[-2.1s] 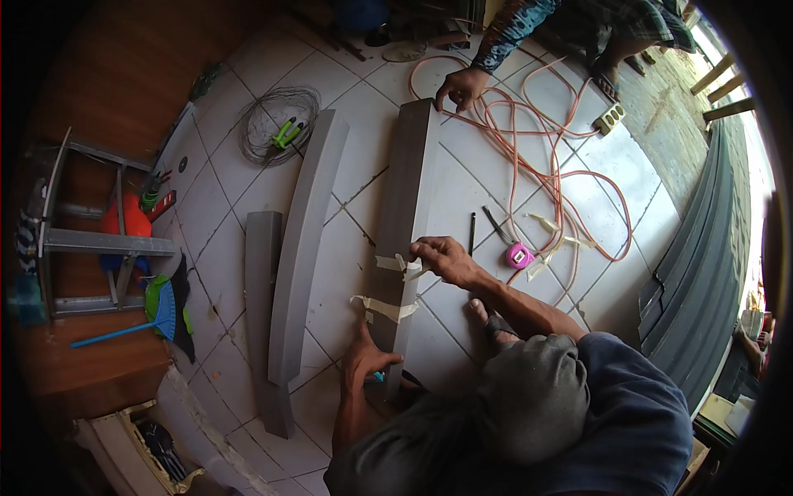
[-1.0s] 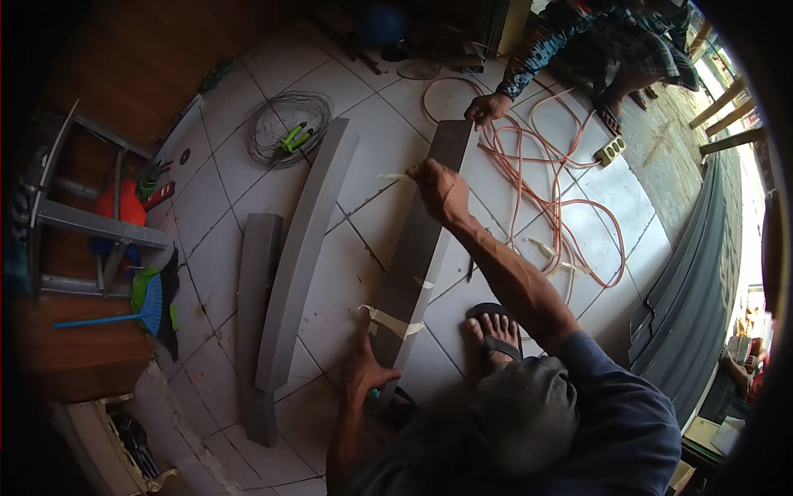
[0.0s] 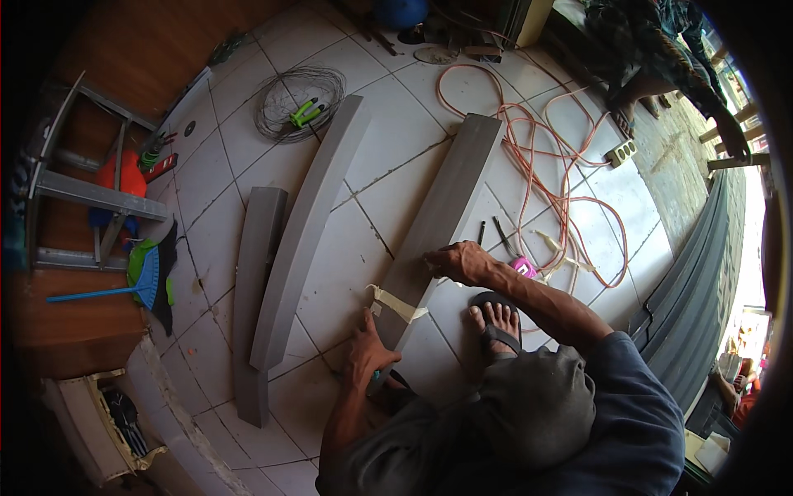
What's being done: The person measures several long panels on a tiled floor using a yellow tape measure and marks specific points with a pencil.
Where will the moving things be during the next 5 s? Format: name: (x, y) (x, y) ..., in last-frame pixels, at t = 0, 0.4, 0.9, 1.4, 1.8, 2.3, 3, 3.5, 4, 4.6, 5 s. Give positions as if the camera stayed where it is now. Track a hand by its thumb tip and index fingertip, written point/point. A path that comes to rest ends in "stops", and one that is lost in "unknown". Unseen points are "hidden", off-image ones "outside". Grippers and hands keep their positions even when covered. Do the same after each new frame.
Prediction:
wide grey panel: (435, 236) (436, 234) (445, 232) (432, 238) (434, 236) (430, 238) (430, 234) (436, 230) (445, 230) (436, 225) (427, 212)
teal tape measure with yellow blade: (377, 374) (377, 374) (380, 370) (371, 372) (373, 370) (370, 370) (369, 365) (367, 371) (375, 370) (369, 366) (365, 363)
short masking tape strip: (440, 279) (439, 280) (449, 277) hidden hidden hidden hidden (482, 279) hidden hidden hidden
long masking tape strip: (398, 304) (398, 304) (398, 304) (398, 304) (398, 304) (398, 304) (398, 304) (398, 304) (398, 304) (405, 310) (402, 326)
right hand: (438, 265)/(431, 259) (437, 266)/(433, 261) (437, 259)/(431, 254) (436, 265)/(433, 259) (438, 264)/(433, 257) (438, 265)/(434, 257) (439, 267)/(437, 257) (495, 277)/(499, 272) (407, 293)/(407, 277) (380, 289)/(384, 285) (380, 305)/(386, 306)

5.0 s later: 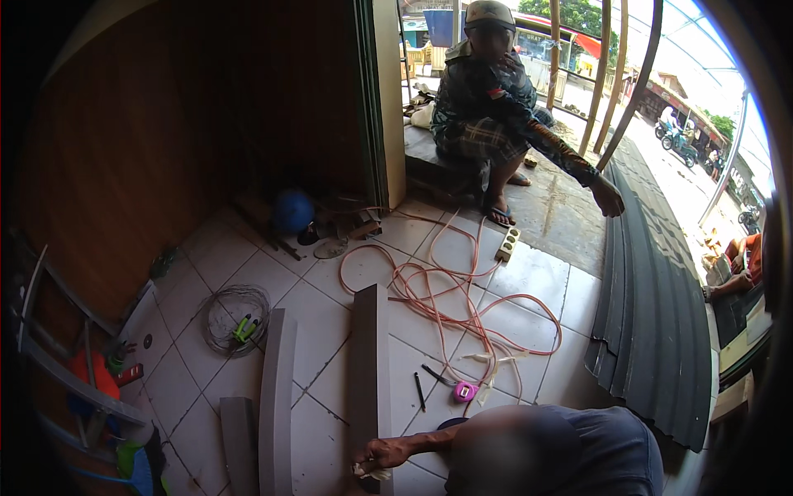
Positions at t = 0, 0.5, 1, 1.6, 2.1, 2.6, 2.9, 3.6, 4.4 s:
wide grey panel: (370, 384) (365, 407) (360, 415) (366, 404) (372, 410) (371, 411) (372, 406) (371, 406) (364, 394)
teal tape measure with yellow blade: outside outside outside outside (370, 490) hidden hidden hidden (351, 491)
long masking tape strip: (374, 472) (393, 457) (391, 463) (358, 467) (361, 436) (361, 439) (362, 437) (360, 437) (356, 443)
left hand: (389, 495)/(352, 467) outside/(362, 471) outside/(347, 477) (397, 494)/(353, 482) (361, 466)/(350, 465) (360, 467)/(356, 471) (362, 467)/(357, 467) (349, 473)/(342, 476) (342, 472)/(340, 473)
right hand: (358, 466)/(366, 467) (405, 437)/(416, 429) (414, 455)/(422, 441) (351, 456)/(362, 461) (348, 425)/(362, 430) (351, 433)/(365, 432) stops

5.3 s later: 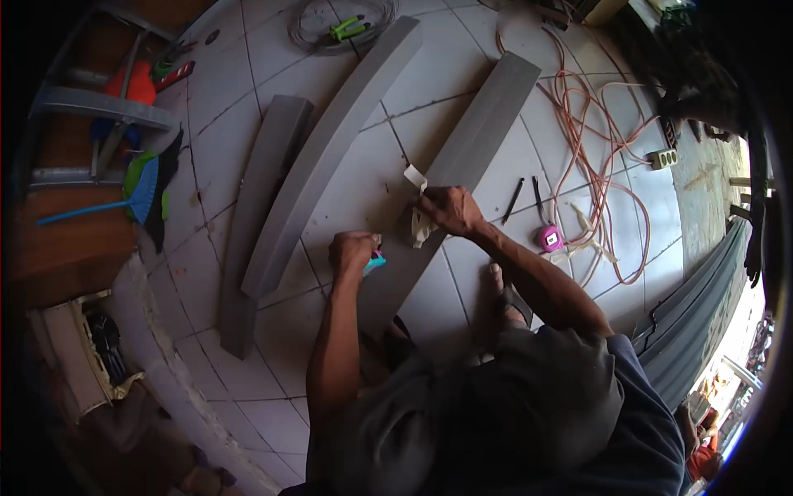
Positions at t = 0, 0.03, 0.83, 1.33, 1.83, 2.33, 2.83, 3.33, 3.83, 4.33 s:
wide grey panel: (449, 186) (441, 188) (463, 169) (468, 178) (468, 178) (468, 178) (445, 192) (443, 188) (427, 188) (424, 188)
teal tape measure with yellow blade: (373, 259) (368, 262) (397, 259) (405, 267) (403, 269) (416, 287) (427, 302) hidden hidden hidden
long masking tape strip: (420, 211) (414, 214) (403, 224) (418, 238) (428, 236) (414, 219) (478, 197) (461, 201) (598, 178) (589, 206)
left hand: (373, 236)/(369, 235) (368, 233)/(366, 236) (400, 216)/(391, 192) (407, 222)/(411, 220) (402, 222)/(394, 226) (417, 229)/(407, 221) (446, 256)/(434, 234) (412, 289)/(395, 233) (370, 266)/(345, 227) (308, 203)/(277, 188)
right hand: (415, 196)/(423, 205) (411, 195)/(421, 205) (402, 219)/(410, 221) (402, 201)/(407, 210) (416, 186)/(422, 219) (426, 190)/(400, 181) (474, 150)/(458, 163) (445, 183)/(438, 181) (586, 160)/(602, 161) (551, 187)/(561, 174)

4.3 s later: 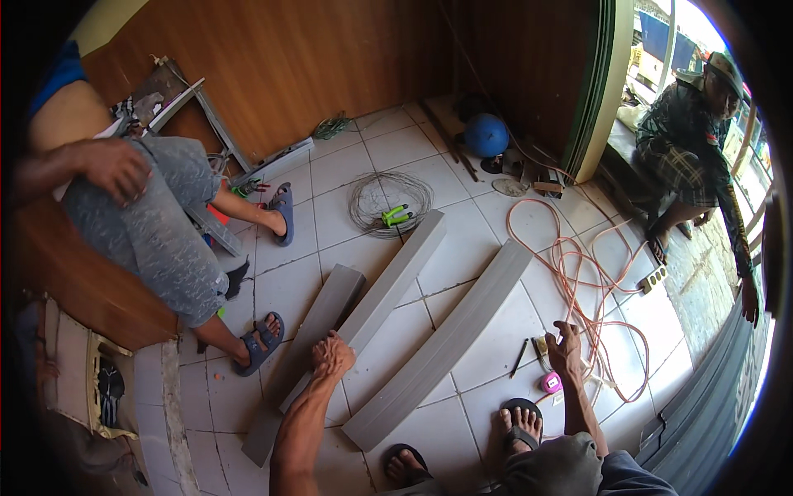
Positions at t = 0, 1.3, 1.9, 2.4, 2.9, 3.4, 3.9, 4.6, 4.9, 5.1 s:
wide grey panel: (446, 347) (446, 347) (439, 358) (438, 358) (434, 368) stops
long grey panel: (369, 310) (285, 353) stops
teal tape measure with yellow blade: hidden hidden hidden hidden (428, 438) (427, 429) (390, 434) (312, 413) (291, 423) (289, 423)
pink tape measure: (551, 382) (551, 382) (551, 382) (543, 374) (509, 420) (466, 466) stops
black pencil: (518, 357) (518, 357) (529, 355) (508, 369) (482, 384) (455, 417) (510, 344) (560, 314) stops
left hand: (351, 349)/(326, 333) (375, 403)/(346, 377) (361, 420)/(353, 376) (364, 410)/(351, 375) (451, 412)/(448, 398) (429, 405)/(432, 409) (407, 418)/(403, 413) (321, 408)/(315, 406) (291, 417)/(288, 419) (292, 417)/(286, 418)
right hand: (549, 333)/(557, 320) (528, 366)/(541, 350) (529, 363)/(530, 361) (529, 383)/(544, 369) (473, 418)/(472, 409) (456, 427)/(456, 422) (498, 359)/(502, 361) (548, 313)/(548, 316) stops

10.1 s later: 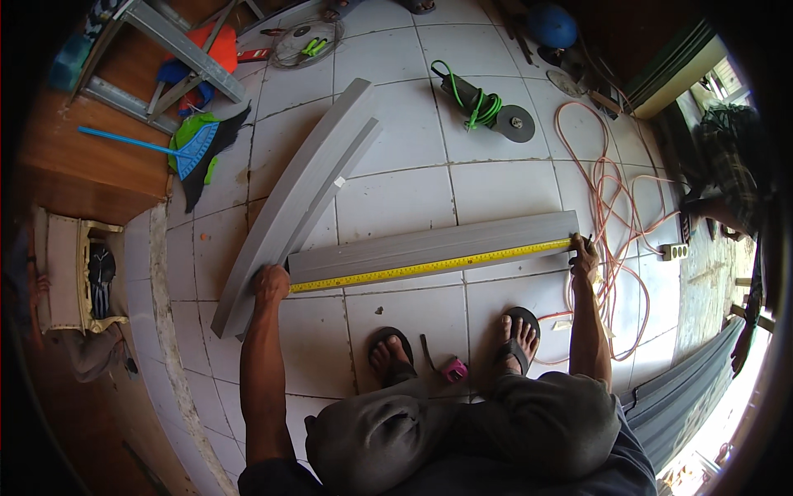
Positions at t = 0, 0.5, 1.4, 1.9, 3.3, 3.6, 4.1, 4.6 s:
teal tape measure with yellow blade: (281, 289) (281, 288) (285, 288) (281, 301) stops
black pencil: (587, 241) (589, 242) (540, 234) (518, 237) stops
left hand: (282, 280)/(282, 277) (283, 283)/(285, 280) (285, 281)/(289, 278) (289, 297)/(290, 292) (291, 301)/(289, 295) stops
right hand: (578, 231)/(574, 234) (578, 232)/(574, 237) (528, 229)/(532, 218) (509, 235)/(515, 218) stops

